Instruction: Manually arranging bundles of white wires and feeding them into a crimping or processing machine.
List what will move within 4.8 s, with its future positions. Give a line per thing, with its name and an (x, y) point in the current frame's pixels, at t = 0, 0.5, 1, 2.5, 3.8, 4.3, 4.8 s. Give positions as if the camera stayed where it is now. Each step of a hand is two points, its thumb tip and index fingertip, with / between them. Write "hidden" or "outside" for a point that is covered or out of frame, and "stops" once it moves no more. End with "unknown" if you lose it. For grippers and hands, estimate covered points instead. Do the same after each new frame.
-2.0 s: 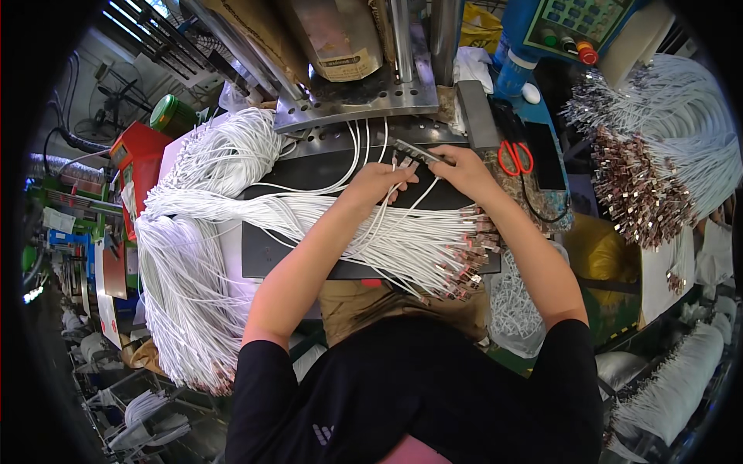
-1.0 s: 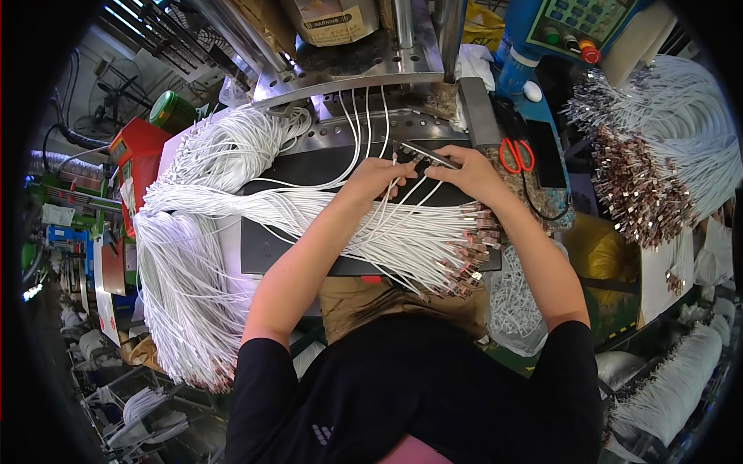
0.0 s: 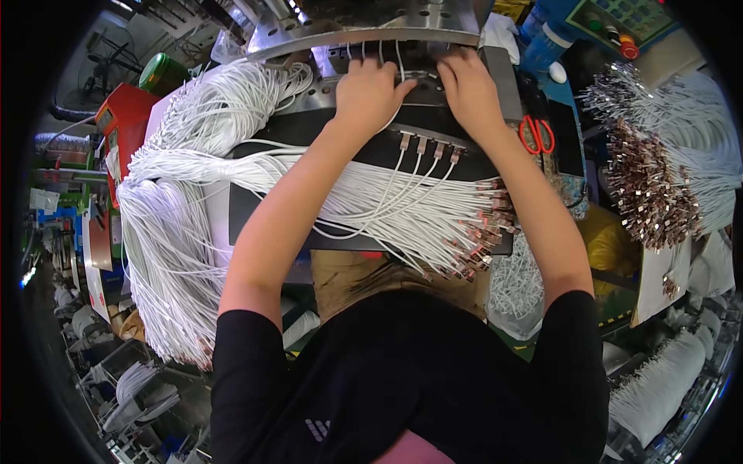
metal connector jig bar: hidden hidden (371, 69) hidden hidden hidden (444, 93)
white plastic molding runner: hidden hidden (377, 79) (410, 113) stops
bunch of four white cables: (378, 52) (374, 52) (147, 84) hidden hidden hidden hidden
bunch of four white cables: (420, 169) (420, 169) (420, 169) (386, 83) (395, 83) (388, 79) (389, 87)
left hand: (407, 78)/(389, 79) (396, 73)/(386, 76) (157, 103)/(153, 103) (362, 57)/(359, 44) (371, 56)/(367, 33) (369, 54)/(366, 30) (307, 252)/(321, 258)
right hand: (440, 68)/(443, 58) (419, 26)/(424, 14) (411, 60)/(414, 48) (394, 46)/(400, 25) (401, 54)/(405, 39) (401, 58)/(410, 49) (499, 266)/(502, 267)

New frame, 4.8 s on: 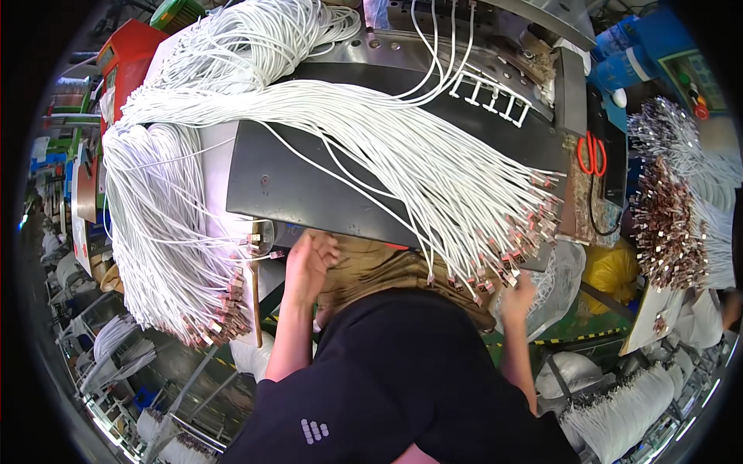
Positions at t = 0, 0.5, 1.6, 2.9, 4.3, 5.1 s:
metal connector jig bar: (493, 72) (493, 72) (493, 72) (493, 72) (477, 75) (486, 84)
bunch of four white cables: hidden hidden hidden (455, 108) (452, 112) (460, 127)
left hand: (310, 232)/(325, 240) (323, 225)/(335, 229) (477, 193)/(488, 154) (384, 93)/(376, 101) (469, 99)/(468, 102) (476, 119)/(469, 128)
right hand: (511, 271)/(513, 272) (503, 283)/(524, 262) (506, 128)/(504, 112) (490, 135)/(489, 115) (508, 110)/(514, 85) (503, 111)/(495, 98)

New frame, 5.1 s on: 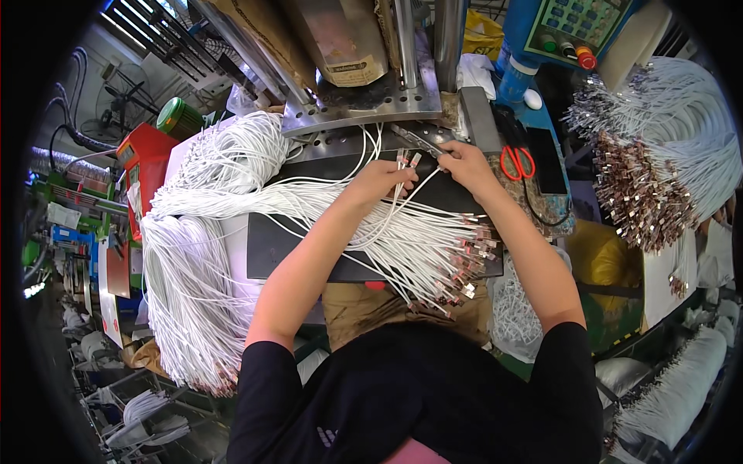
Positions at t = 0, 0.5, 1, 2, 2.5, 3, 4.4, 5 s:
metal connector jig bar: (420, 143) (425, 151) (428, 161) (423, 160) (422, 166) (416, 173) hidden hidden
bunch of four white cables: (371, 140) (371, 140) (371, 140) (371, 140) (371, 140) (349, 127) hidden hidden
bunch of four white cables: (403, 183) (404, 187) (408, 197) (409, 194) (413, 200) (413, 205) (372, 124) (371, 137)
left hand: (415, 173)/(415, 182) (411, 169)/(410, 179) (417, 180)/(411, 188) (409, 181)/(402, 192) (407, 180)/(393, 192) (368, 128)/(377, 143) (394, 148)/(380, 153) (360, 114)/(353, 104)
right hand: (438, 160)/(432, 151) (434, 166)/(435, 157) (433, 180)/(437, 167) (435, 180)/(436, 166) (439, 176)/(436, 160) (394, 72)/(401, 58) (401, 70)/(399, 66) (374, 108)/(375, 86)

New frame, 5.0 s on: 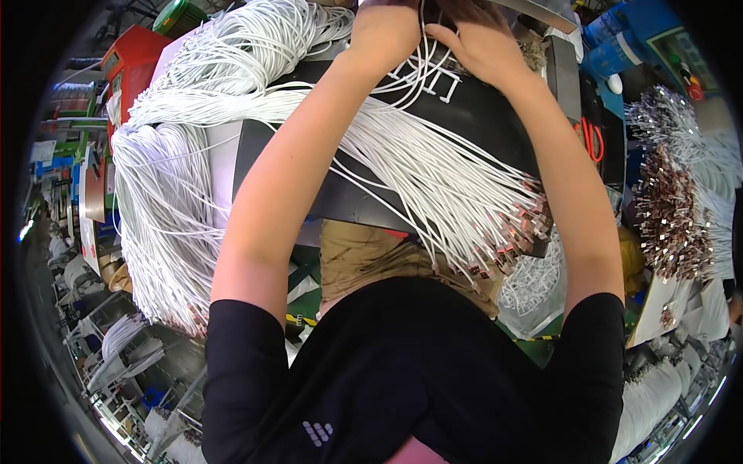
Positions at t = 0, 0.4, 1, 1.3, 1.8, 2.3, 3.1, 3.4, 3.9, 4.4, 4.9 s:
bunch of four white cables: hidden hidden hidden hidden hidden hidden hidden hidden outside (457, 93) (453, 112)
left hand: (418, 20)/(410, 6) (419, 12)/outside (319, 224)/(338, 235) (310, 214)/(321, 215) (313, 218)/(324, 223) (438, 233)/(434, 204) (345, 85)/(345, 79) (328, 84)/(314, 76) (324, 39)/(328, 45) (376, 85)/(364, 84) (409, 102)/(398, 85)
right hand: (443, 16)/outside (449, 18)/(462, 8) (506, 266)/(512, 258) (491, 269)/(507, 244) (489, 265)/(500, 241) (565, 191)/(552, 186) (524, 304)/(529, 302) (571, 259)/(573, 254) (410, 50)/(425, 33) (506, 129)/(505, 109) (488, 137)/(493, 123)

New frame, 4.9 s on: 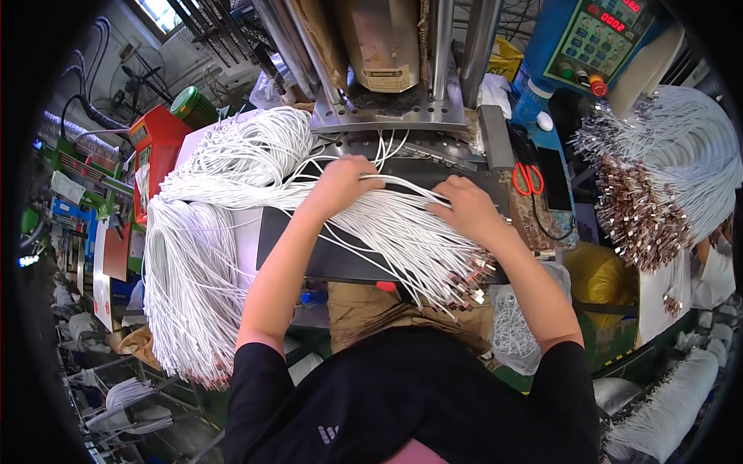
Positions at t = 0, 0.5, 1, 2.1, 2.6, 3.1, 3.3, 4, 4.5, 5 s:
metal connector jig bar: (434, 154) (434, 154) (434, 154) (434, 160) (441, 159) (440, 165) (435, 170) (438, 170) (432, 174) (429, 182)
bunch of four white cables: (416, 188) (438, 212) (420, 192) (425, 191) (421, 194) (421, 198) (426, 202) (424, 198) (424, 204) (423, 212)
left hand: (382, 186)/(374, 175) (415, 211)/(411, 223) (431, 183)/(439, 188) (436, 180)/(437, 189) (428, 181)/(427, 193) (428, 183)/(423, 193) (427, 184)/(424, 191) (415, 170)/(415, 186) (414, 178)/(407, 189) (398, 145)/(393, 153)
right hand: (445, 201)/(448, 190) (465, 202)/(461, 188) (450, 185)/(449, 187) (446, 172)/(438, 163) (446, 175)/(445, 171) (443, 184)/(445, 173) (443, 189)/(443, 176) (446, 188)/(443, 176) (446, 188)/(445, 183) (418, 79)/(424, 65)

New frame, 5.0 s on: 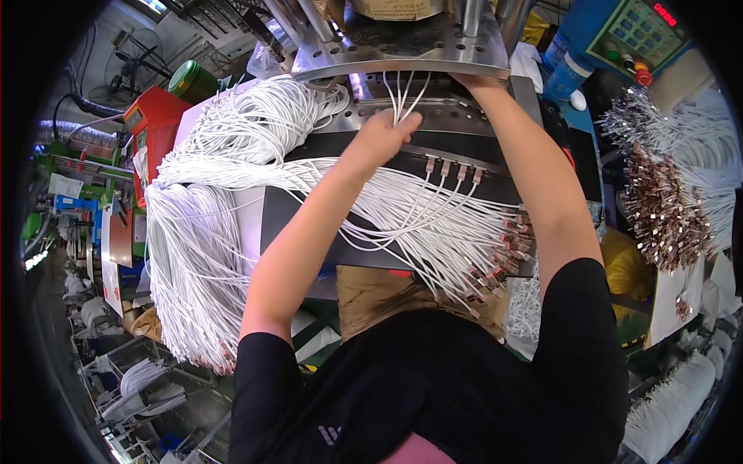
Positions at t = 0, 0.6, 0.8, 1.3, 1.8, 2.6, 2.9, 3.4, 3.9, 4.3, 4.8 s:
metal connector jig bar: (453, 159) (453, 159) (453, 159) (421, 111) hidden hidden hidden hidden hidden hidden hidden
metal connector jig bar: hidden hidden (442, 102) hidden hidden hidden hidden hidden (439, 121) stops
white plastic molding runner: hidden (412, 86) (443, 130) (442, 136) stops
bunch of four white cables: (403, 100) (152, 137) hidden hidden hidden hidden hidden hidden hidden hidden hidden
bunch of four white cables: (445, 194) (445, 194) (445, 194) (420, 151) (417, 77) (417, 108) (413, 109) (405, 108) stops
left hand: (419, 114)/(412, 121) (175, 150)/(186, 159) (304, 172)/(302, 167) (435, 189)/(427, 180) (440, 99)/(427, 101) (404, 83)/(396, 54) (399, 84)/(397, 57) (394, 102)/(389, 90) (326, 265)/(336, 268) (330, 267)/(336, 268) (341, 273)/(356, 279)
right hand: (441, 40)/(449, 25) (441, 69)/(445, 56) (471, 115)/(477, 96) (463, 123)/(462, 113) (454, 37)/(458, 35) (416, 86)/(421, 62) (412, 87)/(418, 62) (458, 99)/(465, 85) (493, 296)/(509, 280) (497, 303)/(512, 277) (512, 295)/(516, 284)

